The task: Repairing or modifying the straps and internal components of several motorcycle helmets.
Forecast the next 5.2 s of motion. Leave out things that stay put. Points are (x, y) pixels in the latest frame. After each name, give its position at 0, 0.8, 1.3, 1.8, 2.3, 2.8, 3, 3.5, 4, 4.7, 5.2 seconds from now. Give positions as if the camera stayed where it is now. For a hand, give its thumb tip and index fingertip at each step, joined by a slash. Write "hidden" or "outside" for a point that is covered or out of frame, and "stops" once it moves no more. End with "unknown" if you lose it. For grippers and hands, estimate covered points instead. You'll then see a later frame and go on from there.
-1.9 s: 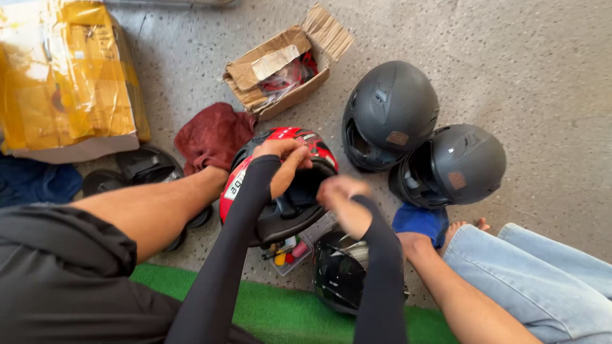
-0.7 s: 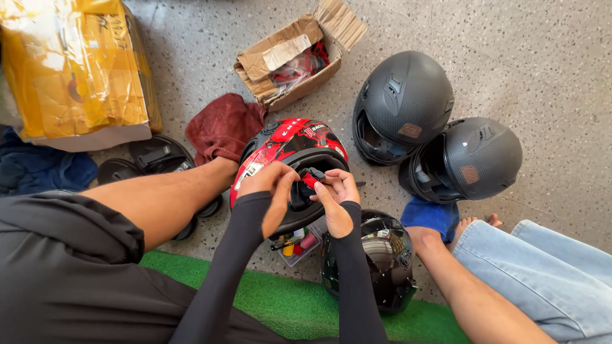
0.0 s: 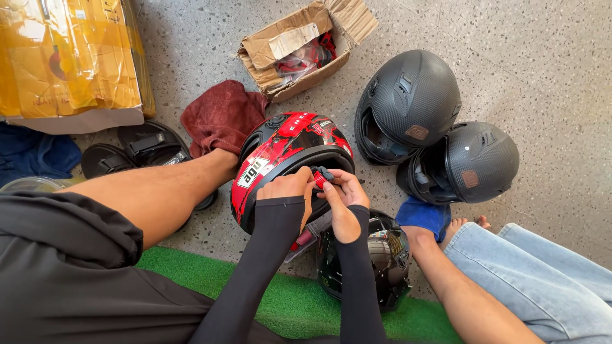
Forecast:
sewing needle with black thread: hidden hidden hidden (301, 183) (264, 258) (203, 186) (210, 174) (253, 206) (312, 181) hidden hidden
left hand: (315, 183)/(307, 182) (325, 178)/(322, 177) (298, 148)/(297, 148) (291, 181)/(292, 179) (250, 258)/(258, 260) (191, 195)/(203, 199) (207, 186)/(219, 190) (245, 218)/(255, 220) (310, 186)/(308, 189) (310, 184)/(304, 189) (305, 185)/(302, 191)
right hand: (327, 184)/(329, 171) (327, 187)/(335, 182) (326, 187)/(336, 177) (326, 183)/(324, 170) (331, 174)/(334, 170) (312, 184)/(308, 175) (313, 184)/(309, 178) (335, 170)/(331, 167) (334, 176)/(329, 171) (323, 178)/(323, 174) (318, 181)/(319, 177)

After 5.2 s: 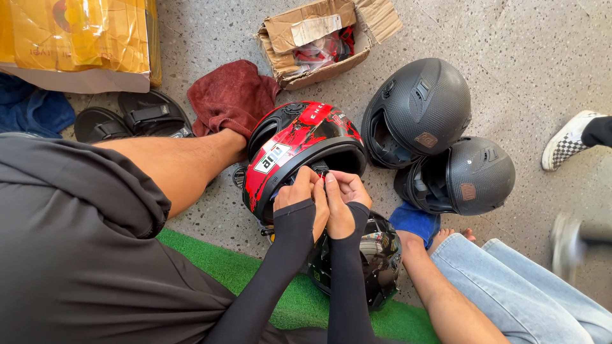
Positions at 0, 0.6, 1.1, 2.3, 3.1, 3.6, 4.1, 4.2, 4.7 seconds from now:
red and black AGV helmet: (304, 161) (307, 163) (308, 162) (329, 161) (312, 166) (313, 171) (297, 167) (299, 163) (329, 168)
sewing needle with black thread: hidden hidden hidden (318, 173) (322, 201) hidden hidden hidden hidden
left hand: (321, 180)/(316, 186) (320, 180)/(310, 181) (322, 182)/(313, 182) (322, 193)/(324, 189) (316, 204)/(316, 203) (309, 257)/(326, 237) (308, 265)/(320, 252) (303, 264)/(317, 248) (308, 218)/(309, 218)
right hand: (331, 178)/(331, 174) (334, 176)/(327, 172) (325, 174)/(317, 174) (361, 165)/(360, 163) (313, 175)/(309, 171) (296, 185)/(295, 186) (288, 186)/(289, 187) (301, 178)/(298, 179) (352, 162)/(350, 162)

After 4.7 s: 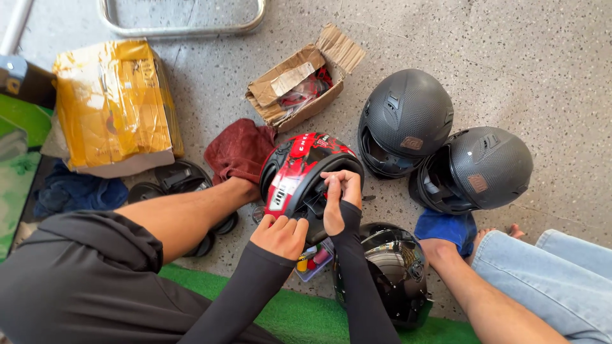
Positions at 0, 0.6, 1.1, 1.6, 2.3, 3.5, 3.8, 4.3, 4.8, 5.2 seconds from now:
red and black AGV helmet: (310, 188) (302, 195) (301, 192) (303, 189) (306, 187) (311, 187) (311, 189) (316, 184) (321, 181) (316, 183)
sewing needle with black thread: hidden hidden hidden hidden (316, 178) (294, 161) (269, 168) (246, 187) (281, 210) (272, 176)
left hand: (298, 235)/(297, 234) (291, 209)/(286, 207) (299, 217)/(293, 210) (307, 185)/(303, 176) (314, 179)/(312, 175) (291, 165)/(295, 164) (268, 178)/(275, 177) (240, 201)/(250, 196) (279, 226)/(290, 219) (261, 190)/(277, 194)
right hand: (333, 178)/(333, 178) (322, 175)/(318, 170) (302, 186)/(300, 180) (311, 176)/(309, 177) (318, 173)/(311, 172) (300, 213)/(308, 185) (301, 203)/(305, 188) (304, 206)/(311, 194) (317, 188)/(324, 184) (319, 190)/(323, 187)

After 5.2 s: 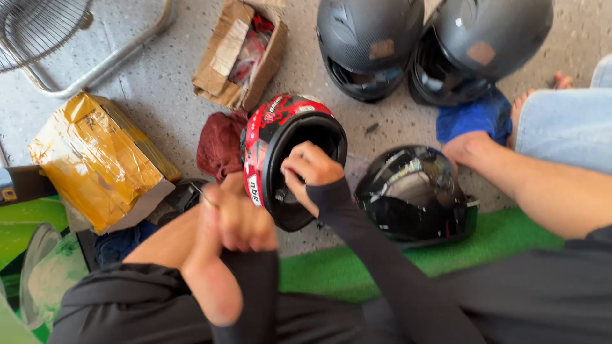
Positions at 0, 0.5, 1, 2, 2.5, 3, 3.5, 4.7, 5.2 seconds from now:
red and black AGV helmet: (294, 161) (294, 158) (289, 173) stops
sewing needle with black thread: (199, 192) (231, 165) (230, 125) (226, 31) (205, 28) (202, 28) (198, 28) hidden hidden
small dark thread snips: hidden hidden (328, 213) (333, 209) (312, 183) hidden hidden hidden (338, 218)
left hand: (196, 211)/(212, 208) (229, 172)/(240, 171) (213, 80)/(218, 94) (228, 45)/(236, 52) (209, 45)/(220, 49) (199, 43)/(217, 48) (199, 46)/(214, 53) (35, 51)/(63, 63) (22, 36)/(46, 46)
right hand: (286, 171)/(288, 167) (286, 162)/(288, 161) (328, 208)/(339, 218) (342, 190)/(348, 198) (312, 164)/(318, 174) (314, 171)/(313, 165) (300, 182)/(303, 173) (372, 131)/(379, 125) (358, 106)/(354, 94)

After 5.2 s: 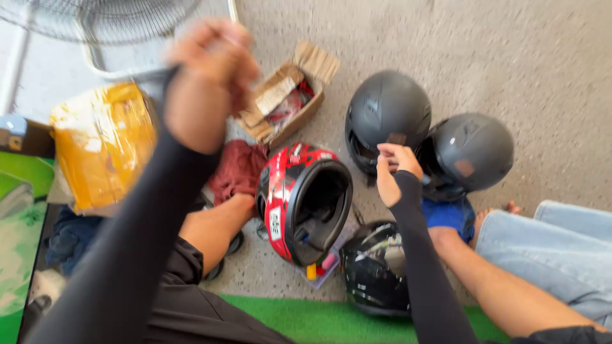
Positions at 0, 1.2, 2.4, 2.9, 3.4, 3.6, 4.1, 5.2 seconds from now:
sewing needle with black thread: hidden (347, 64) hidden (409, 196) (418, 193) (415, 198) (418, 196) (432, 185)
left hand: (236, 37)/(241, 46) (342, 53)/(350, 65) (370, 136)/(369, 105) (405, 196)/(398, 197) (416, 201)/(415, 196) (412, 198)/(403, 202) (413, 197)/(406, 201) (430, 192)/(421, 184)
right hand: (381, 157)/(380, 148) (385, 195)/(351, 195) (425, 193)/(417, 191) (420, 198)/(408, 203) (429, 194)/(417, 200) (434, 200)/(422, 207) (453, 184)/(440, 190) (458, 167)/(440, 166)

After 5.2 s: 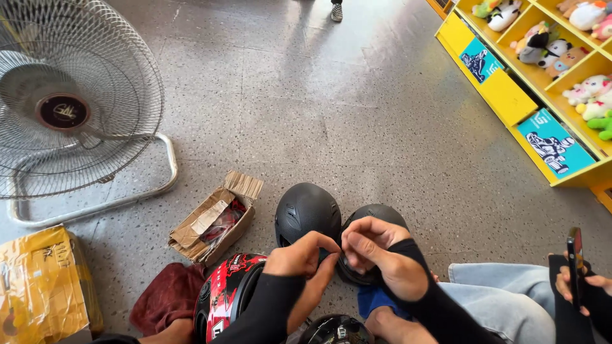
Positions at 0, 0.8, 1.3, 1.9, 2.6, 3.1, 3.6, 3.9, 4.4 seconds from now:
left hand: (340, 259)/(335, 254) (338, 268)/(345, 236) (338, 281)/(345, 251) (342, 260)/(342, 264) (339, 254)/(347, 255) (338, 258)/(341, 259) (337, 259)/(339, 253) (341, 257)/(340, 252) (337, 256)/(337, 263)
right hand: (355, 237)/(347, 239) (351, 253)/(345, 246) (354, 260)/(346, 258) (357, 257)/(353, 244) (354, 268)/(356, 237) (354, 258)/(361, 230) (355, 256)/(363, 233) (371, 240)/(359, 227) (354, 263)/(348, 248)

